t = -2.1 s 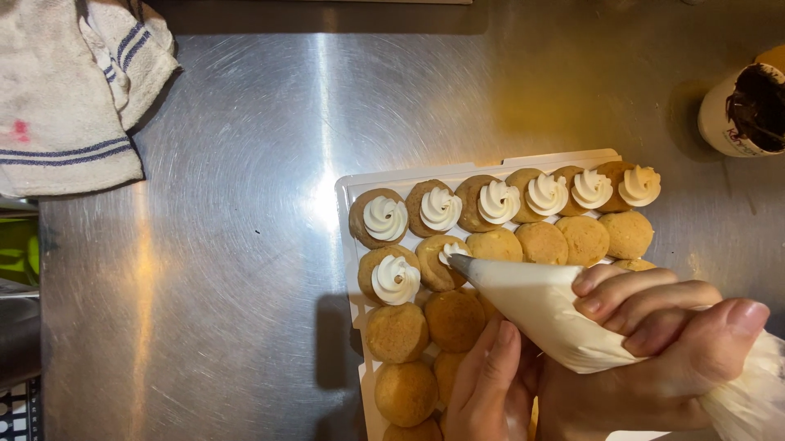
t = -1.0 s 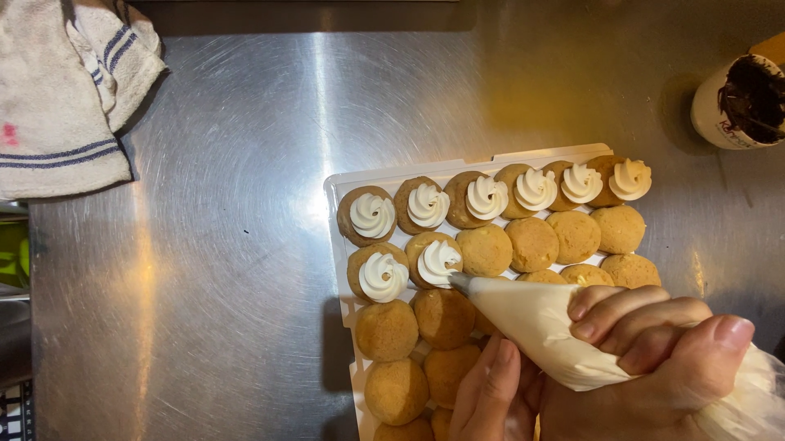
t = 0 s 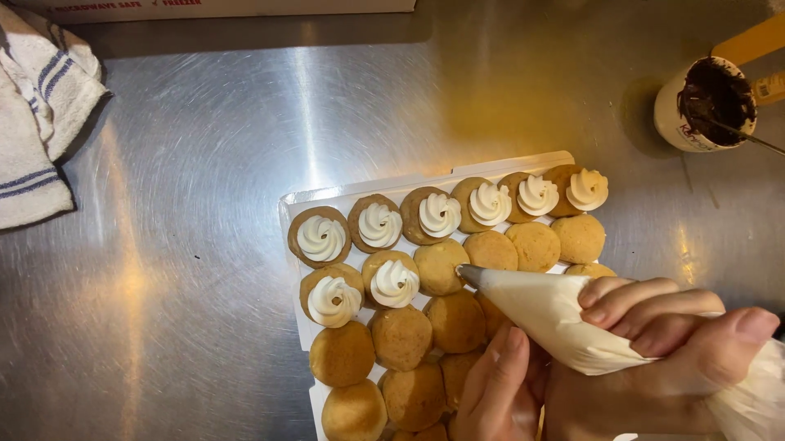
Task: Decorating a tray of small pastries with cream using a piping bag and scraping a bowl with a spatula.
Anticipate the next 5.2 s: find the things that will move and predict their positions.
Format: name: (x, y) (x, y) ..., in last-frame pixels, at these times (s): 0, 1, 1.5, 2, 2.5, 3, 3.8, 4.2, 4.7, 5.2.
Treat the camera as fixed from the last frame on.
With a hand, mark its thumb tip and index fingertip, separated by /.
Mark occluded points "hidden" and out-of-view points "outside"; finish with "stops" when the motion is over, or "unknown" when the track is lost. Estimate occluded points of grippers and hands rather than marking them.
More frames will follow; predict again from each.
piping bag of white cream: (589, 322) (578, 323) (587, 325) (599, 323) (627, 321) (618, 313) (615, 322) (625, 323) (646, 324) (646, 310)
left hand: (520, 340)/(530, 303) (509, 344)/(526, 297) (514, 345)/(526, 305) (521, 342)/(535, 301) (549, 341)/(567, 298) (529, 331)/(548, 303) (524, 343)/(546, 300) (533, 341)/(552, 310) (575, 370)/(559, 336) (560, 327)/(570, 295)
right hand: (762, 332)/(651, 351) (748, 323)/(637, 357) (742, 321)/(641, 355) (756, 313)/(648, 349) outside/(710, 355) outside/(688, 344) outside/(678, 358) outside/(688, 358) outside/(754, 347) outside/(711, 345)

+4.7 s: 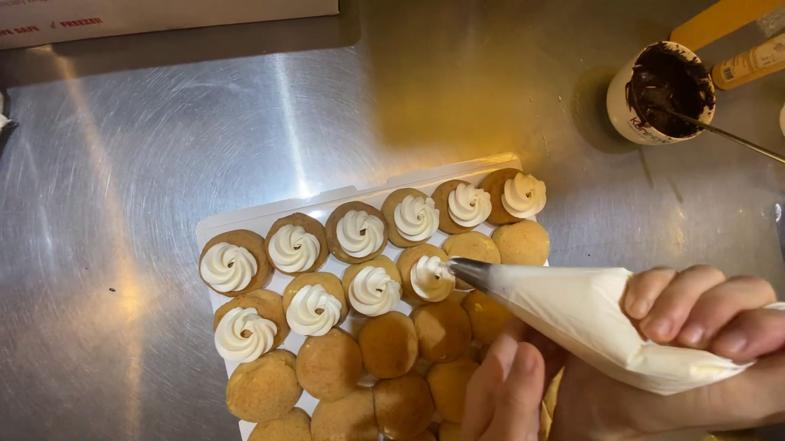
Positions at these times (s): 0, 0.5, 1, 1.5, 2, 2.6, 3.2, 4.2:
piping bag of white cream: (613, 325) (607, 313) (605, 319) (610, 324) (625, 325) (660, 316) (649, 306) (654, 316)
left hand: (541, 376)/(524, 341) (535, 328)/(547, 294) (530, 337)/(542, 296) (528, 345)/(541, 305) (539, 343)/(549, 305) (580, 346)/(599, 300) (555, 329)/(578, 289) (562, 344)/(586, 293)
right hand: outside/(722, 347) outside/(676, 347) outside/(673, 352) outside/(676, 354) outside/(701, 353) (754, 298)/(739, 333) outside/(720, 335) outside/(716, 344)

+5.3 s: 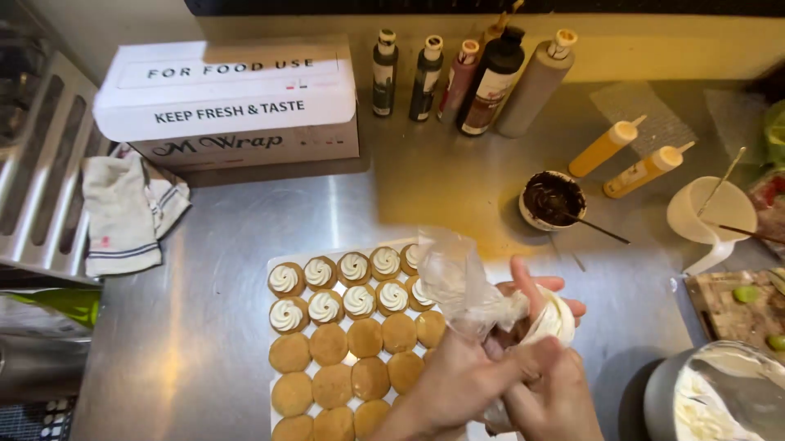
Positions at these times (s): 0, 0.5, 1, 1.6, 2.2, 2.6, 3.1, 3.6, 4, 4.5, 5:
piping bag of white cream: (521, 312) (445, 273) outside (315, 405) (336, 365) (336, 361) (320, 356) (317, 366) (325, 368) (332, 367) (324, 347)
left hand: (545, 345)/(552, 281) (438, 319)/(427, 305) (275, 182)/(290, 217) outside (270, 340)/(308, 324) (283, 352)/(320, 334) (295, 371)/(329, 352) (307, 385)/(340, 364) (315, 383)/(349, 363) (319, 386)/(354, 366) (309, 382)/(347, 359)
right hand: (545, 334)/(559, 272) (340, 361)/(338, 393) outside (323, 366)/(362, 337) (351, 345)/(327, 358) (358, 347)/(335, 361) (338, 343)/(318, 358) (334, 359)/(314, 373) (346, 366)/(328, 379) (358, 365)/(338, 377) (353, 346)/(337, 352)

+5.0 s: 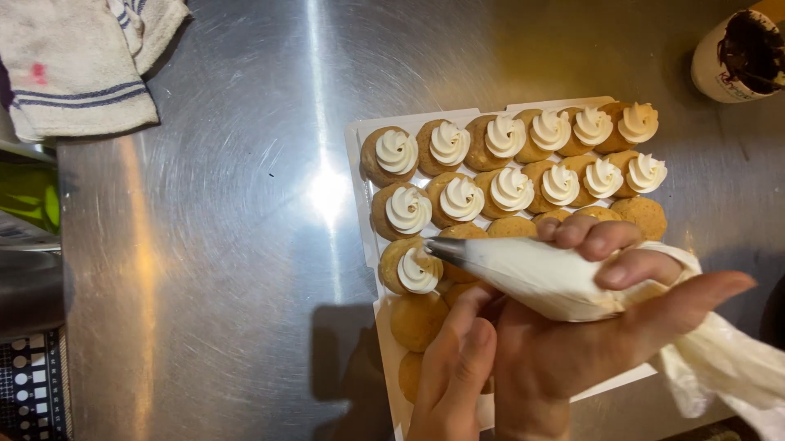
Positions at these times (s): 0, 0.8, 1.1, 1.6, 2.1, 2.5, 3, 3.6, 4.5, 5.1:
piping bag of white cream: (583, 285) (592, 291) (586, 291) (581, 298) (593, 303) (602, 290) (626, 296) (621, 293) (623, 305) (636, 288)
left hand: (484, 325)/(499, 286) (521, 328)/(539, 287) (511, 327)/(540, 282) (502, 339)/(516, 297) (518, 335)/(545, 296) (523, 329)/(552, 275) (555, 327)/(571, 281) (545, 329)/(568, 283) (549, 341)/(569, 295) (554, 327)/(568, 285)
right hand: (730, 296)/(604, 294) (708, 297)/(610, 311) (696, 289)/(601, 309) (678, 293)/(594, 321) (697, 302)/(608, 321) (739, 295)/(619, 310) (743, 291)/(636, 312) (741, 292)/(632, 317) (733, 302)/(632, 332) (760, 286)/(650, 311)

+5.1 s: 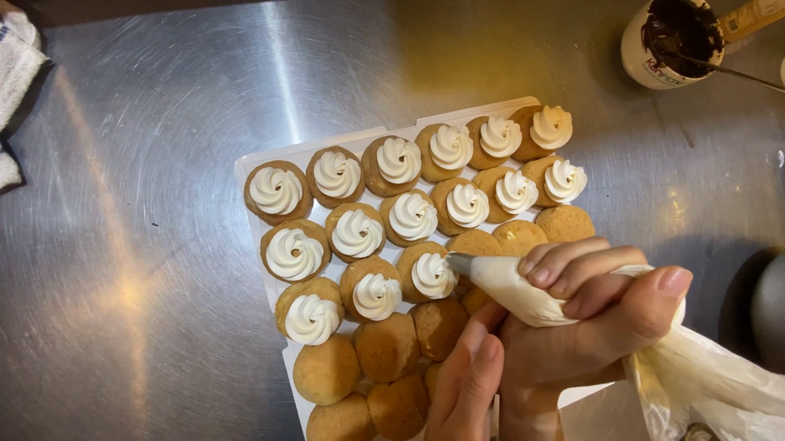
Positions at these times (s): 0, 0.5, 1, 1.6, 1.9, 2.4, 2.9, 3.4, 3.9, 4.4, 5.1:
piping bag of white cream: (567, 296) (593, 307) (592, 299) (587, 307) (584, 314) (599, 318) (629, 301) (621, 300) (619, 302) (620, 314) (637, 304)
left hand: (493, 342)/(516, 291) (524, 357)/(544, 294) (524, 345)/(545, 286) (512, 356)/(536, 299) (510, 363)/(539, 306) (522, 360)/(547, 305) (542, 361)/(543, 310) (556, 350)/(557, 299) (544, 361)/(541, 311) (541, 368)/(549, 314) (557, 354)/(569, 299)
right hand: (682, 290)/(584, 320) (719, 309)/(611, 330) (726, 304)/(618, 326) (712, 308)/(602, 339) (701, 314)/(598, 343) (723, 319)/(617, 344) outside/(664, 327) (760, 310)/(643, 327) (758, 312)/(634, 330) (749, 317)/(631, 344) (773, 315)/(650, 330)

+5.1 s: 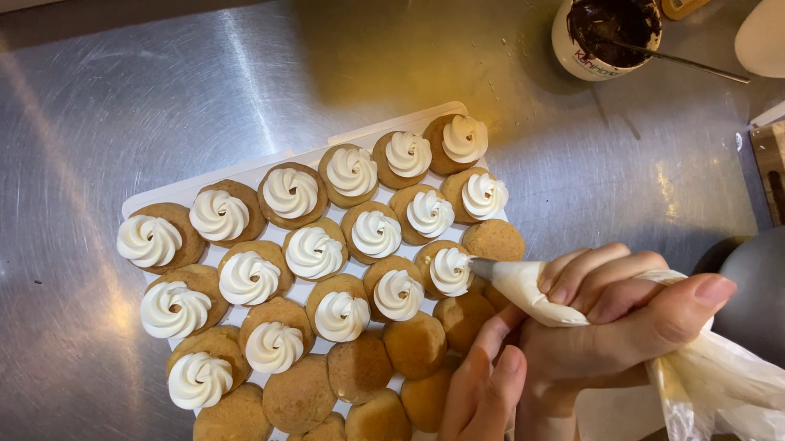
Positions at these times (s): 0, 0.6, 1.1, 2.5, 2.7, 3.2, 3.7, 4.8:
piping bag of white cream: (589, 298) (618, 292) (618, 284) (629, 284) (615, 280) outside outside outside
left hand: (511, 355)/(532, 292) (555, 352)/(552, 292) (542, 342)/(540, 289) (546, 340)/(547, 289) (533, 351)/(531, 287) outside outside outside
right hand: (718, 303)/(606, 323) (763, 304)/(636, 315) (769, 297)/(633, 309) (769, 295)/(640, 307) outside/(648, 305) outside outside outside

